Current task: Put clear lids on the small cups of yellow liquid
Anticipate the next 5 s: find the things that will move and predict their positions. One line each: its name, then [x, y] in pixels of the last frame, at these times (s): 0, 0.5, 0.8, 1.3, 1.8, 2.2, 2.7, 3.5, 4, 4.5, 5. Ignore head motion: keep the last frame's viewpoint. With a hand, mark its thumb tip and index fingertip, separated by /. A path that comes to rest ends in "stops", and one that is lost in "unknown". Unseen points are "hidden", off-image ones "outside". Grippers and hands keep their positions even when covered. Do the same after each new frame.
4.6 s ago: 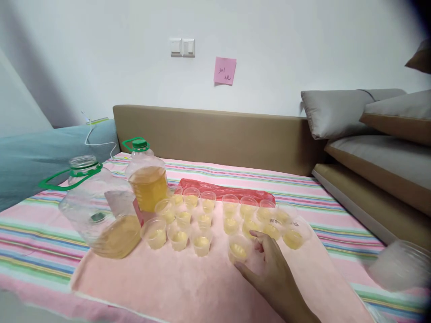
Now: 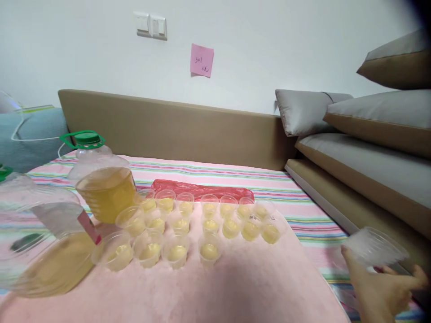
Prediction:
stack of clear plastic cups: [368, 251] [304, 243] [264, 257] [252, 266] [247, 273] [247, 278] [249, 282] [254, 287] [255, 287] [251, 288] [247, 285]
single empty clear plastic cup: hidden hidden hidden hidden hidden hidden hidden hidden hidden [303, 261] [277, 264]
right hand: [338, 242]/[414, 268] [285, 254]/[321, 223] [255, 273]/[274, 231] [247, 286]/[265, 235] [243, 295]/[258, 237] [243, 296]/[255, 238] outside/[283, 229] [254, 291]/[264, 236] [254, 289]/[271, 230] [302, 262]/[342, 219] [271, 263]/[289, 226]

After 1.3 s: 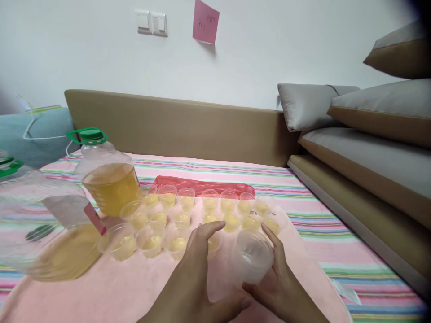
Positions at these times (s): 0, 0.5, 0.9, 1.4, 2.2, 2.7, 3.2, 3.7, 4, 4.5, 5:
stack of clear plastic cups: [251, 258] [245, 265] [245, 269] [246, 272] [250, 277] [251, 277] [247, 277] [243, 275] [245, 276] [241, 273] [238, 281]
single empty clear plastic cup: hidden hidden hidden hidden hidden hidden [300, 253] [275, 258] [276, 259] [271, 256] [271, 256]
left hand: [238, 294]/[224, 227] [250, 295]/[232, 234] [243, 291]/[235, 234] [247, 292]/[237, 237] [237, 300]/[244, 243] [239, 299]/[243, 245] [247, 297]/[243, 246] [243, 292]/[241, 244] [244, 297]/[243, 248] [236, 294]/[240, 246] [230, 302]/[242, 253]
right hand: [245, 277]/[264, 229] [241, 285]/[257, 231] [241, 286]/[254, 232] [284, 316]/[281, 222] [250, 280]/[261, 229] [251, 278]/[268, 223] [299, 254]/[340, 212] [269, 257]/[288, 221] [271, 261]/[291, 221] [252, 297]/[262, 248] [242, 297]/[250, 248]

